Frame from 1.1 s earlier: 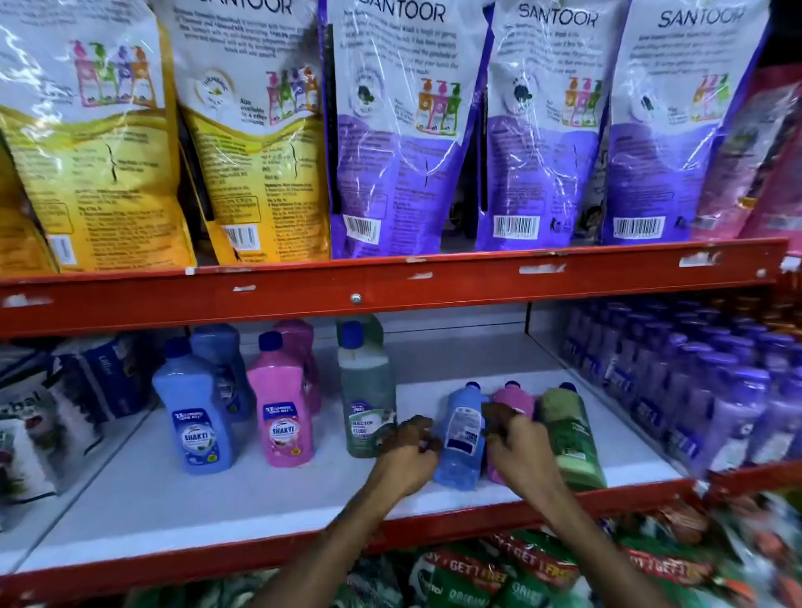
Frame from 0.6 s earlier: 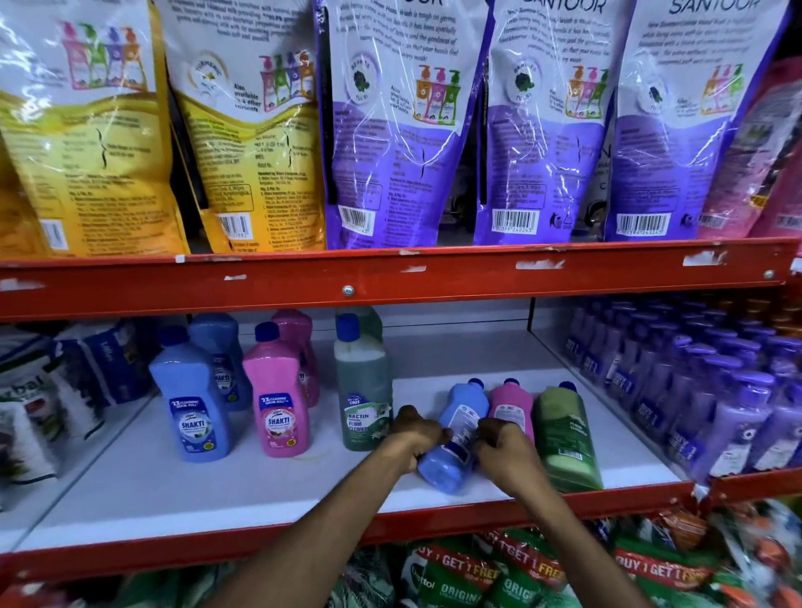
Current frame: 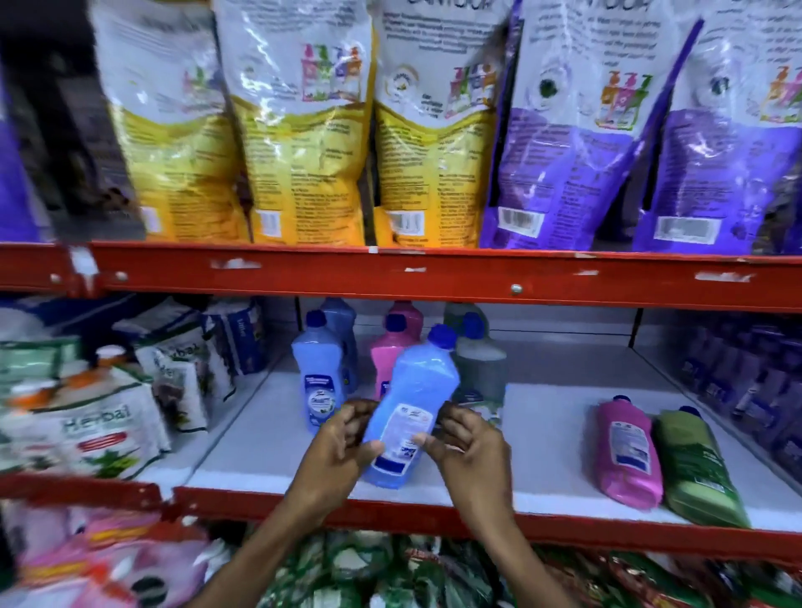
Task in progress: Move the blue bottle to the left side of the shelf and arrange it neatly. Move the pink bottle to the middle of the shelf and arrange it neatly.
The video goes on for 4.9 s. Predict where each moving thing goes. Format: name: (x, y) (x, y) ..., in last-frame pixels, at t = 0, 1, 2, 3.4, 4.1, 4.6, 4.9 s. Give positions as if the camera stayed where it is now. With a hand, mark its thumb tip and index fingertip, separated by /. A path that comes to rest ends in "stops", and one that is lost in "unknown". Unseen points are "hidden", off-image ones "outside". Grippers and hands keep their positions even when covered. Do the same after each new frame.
blue Shakti cleaner bottle: (410, 407) (301, 411) (298, 422) stops
pink Shakti cleaner bottle: (627, 453) (627, 453) (627, 453) (609, 441) (400, 403) (395, 414) (395, 412)
left hand: (381, 444)/(384, 413) (285, 450)/(274, 437) (306, 460)/(277, 395) (605, 450)/(591, 435) (386, 437)/(380, 407) (368, 452)/(375, 445) (386, 453)/(375, 445)
right hand: (415, 444)/(423, 415) (314, 453)/(311, 418) (388, 446)/(402, 389) (637, 464)/(628, 465) (418, 429)/(411, 393) (407, 456)/(408, 421) (414, 447)/(407, 412)

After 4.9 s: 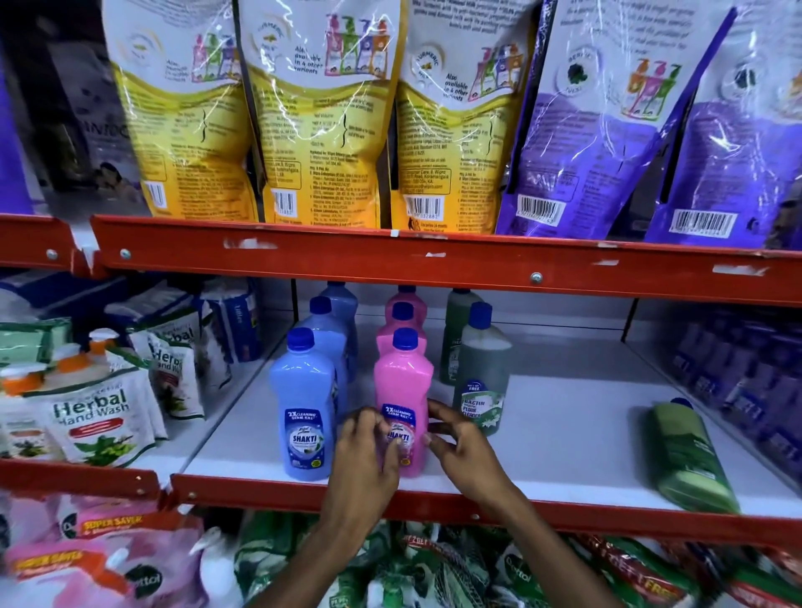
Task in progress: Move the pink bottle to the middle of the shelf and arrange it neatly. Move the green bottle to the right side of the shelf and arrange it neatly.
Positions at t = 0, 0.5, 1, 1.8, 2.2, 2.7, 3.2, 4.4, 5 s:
green cleaner bottle with blue cap: (690, 456) (690, 456) (690, 456) (690, 456) (682, 436) (510, 401) (492, 407) (498, 415) (496, 406)
left hand: (395, 441)/(384, 434) (404, 453)/(382, 414) (394, 455)/(367, 405) (656, 450)/(624, 421) (668, 461)/(656, 436) (487, 454)/(493, 395) (461, 442)/(461, 414) (498, 468)/(481, 436) (433, 459)/(372, 423)
right hand: (423, 435)/(415, 401) (425, 440)/(413, 417) (455, 443)/(458, 405) (708, 458)/(730, 442) (705, 454)/(697, 444) (534, 437)/(542, 400) (515, 450)/(524, 417) (523, 458)/(517, 423) (455, 458)/(519, 412)

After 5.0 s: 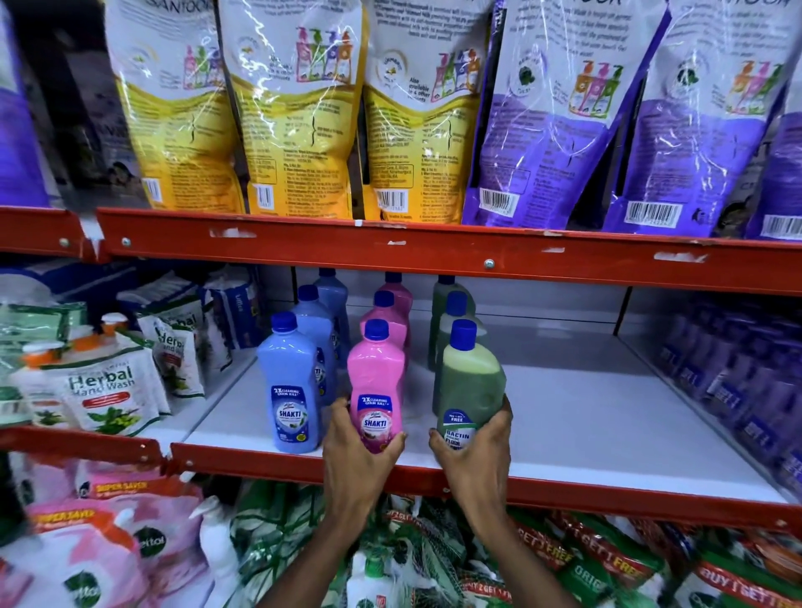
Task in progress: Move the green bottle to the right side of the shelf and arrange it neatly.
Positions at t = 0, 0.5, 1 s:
left hand: (407, 435)/(352, 402) (369, 448)/(322, 415) (320, 428)/(273, 388)
right hand: (427, 435)/(490, 395) (429, 438)/(493, 400) (343, 423)/(404, 407)

